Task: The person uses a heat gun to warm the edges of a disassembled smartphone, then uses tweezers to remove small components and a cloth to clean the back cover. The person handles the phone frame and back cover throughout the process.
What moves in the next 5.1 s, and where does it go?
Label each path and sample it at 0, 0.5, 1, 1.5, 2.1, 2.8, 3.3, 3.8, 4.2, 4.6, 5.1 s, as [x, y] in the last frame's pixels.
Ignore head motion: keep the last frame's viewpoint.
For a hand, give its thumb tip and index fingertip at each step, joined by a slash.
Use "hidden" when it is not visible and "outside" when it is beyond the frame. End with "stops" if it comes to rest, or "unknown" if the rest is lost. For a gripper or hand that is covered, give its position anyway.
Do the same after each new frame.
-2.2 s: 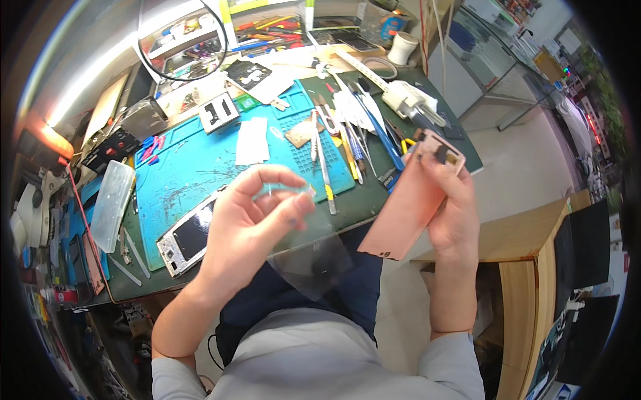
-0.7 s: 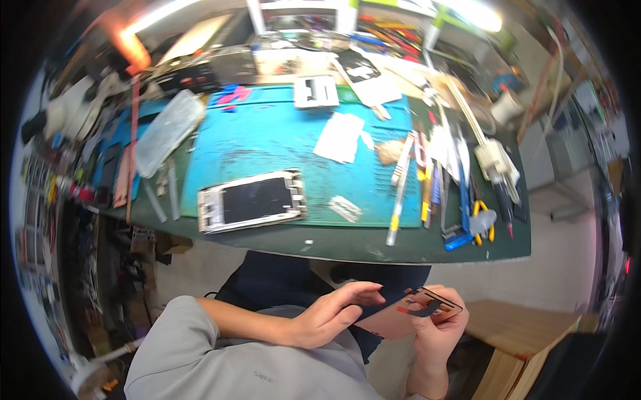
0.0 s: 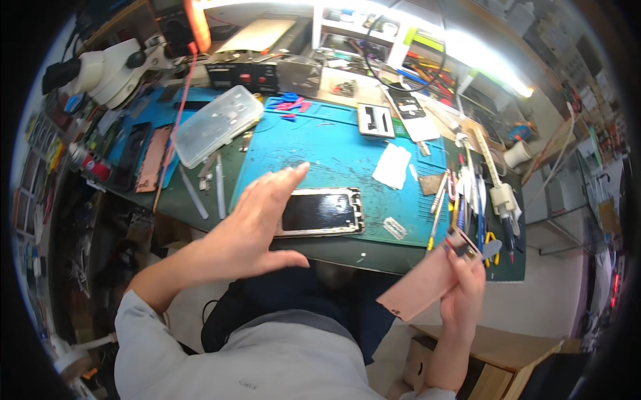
pink phone screen panel: [426, 280] [379, 281] [383, 279] [396, 272] [396, 250] [392, 237] stops
metal tweezers: [470, 227] [474, 230] [478, 233] [443, 257] [448, 242] [454, 239] [426, 239] [415, 244] stops
black adhesive backing strip with red tab: [458, 242] [391, 246] [392, 243] [394, 234] [395, 212] [392, 200] hidden hidden hidden hidden hidden
left hand: [305, 266]/[307, 170] [381, 295]/[392, 286] [381, 288]/[395, 290] [389, 289]/[394, 289] [379, 301]/[394, 290] [376, 317]/[390, 305] [377, 204]/[385, 195] [378, 195]/[383, 189] [378, 195]/[383, 188] [379, 197]/[383, 189] [376, 200]/[382, 192]
right hand: [454, 256]/[455, 238] [441, 241]/[451, 223] [487, 223]/[483, 200] [419, 248]/[439, 232] [442, 230]/[450, 215] [440, 233]/[456, 207] [408, 228]/[422, 202] [403, 231]/[411, 210] stops

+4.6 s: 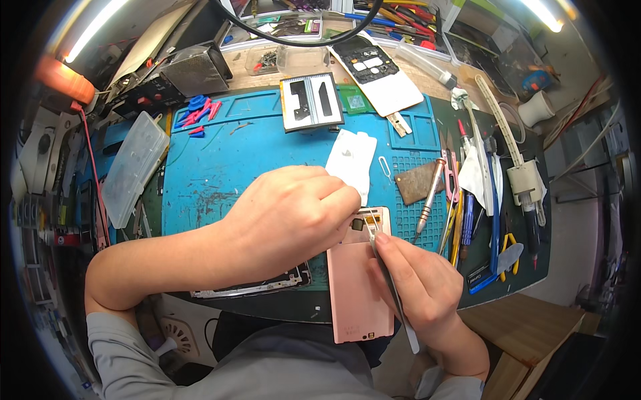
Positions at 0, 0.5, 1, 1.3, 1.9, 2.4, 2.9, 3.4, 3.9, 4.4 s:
left hand: [337, 219]/[338, 211] [334, 224]/[339, 215] [332, 227]/[337, 217] stops

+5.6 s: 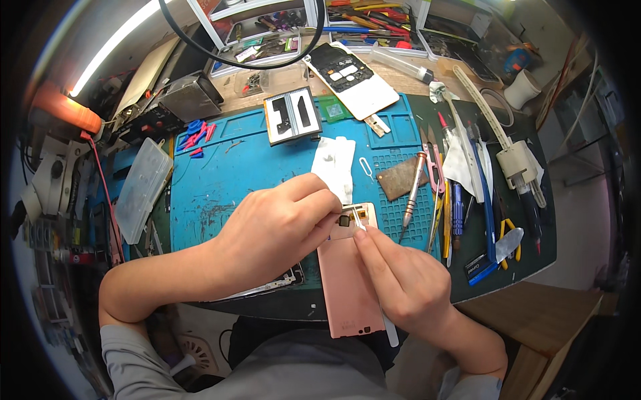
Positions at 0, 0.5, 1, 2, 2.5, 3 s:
metal tweezers: [377, 278] [377, 276] [379, 277] [384, 280] [384, 278] [468, 176]
black adhesive backing strip with red tab: hidden hidden hidden [329, 202] [301, 206] [336, 387]
left hand: [331, 221]/[329, 211] [329, 220]/[327, 212] [331, 221]/[329, 213] [313, 210]/[309, 202] [279, 209]/[277, 206] [323, 383]/[330, 380]
right hand: [379, 262]/[368, 234] [380, 264]/[368, 231] [385, 264]/[372, 228] [387, 252]/[385, 220] [381, 246]/[384, 221] [485, 196]/[468, 161]

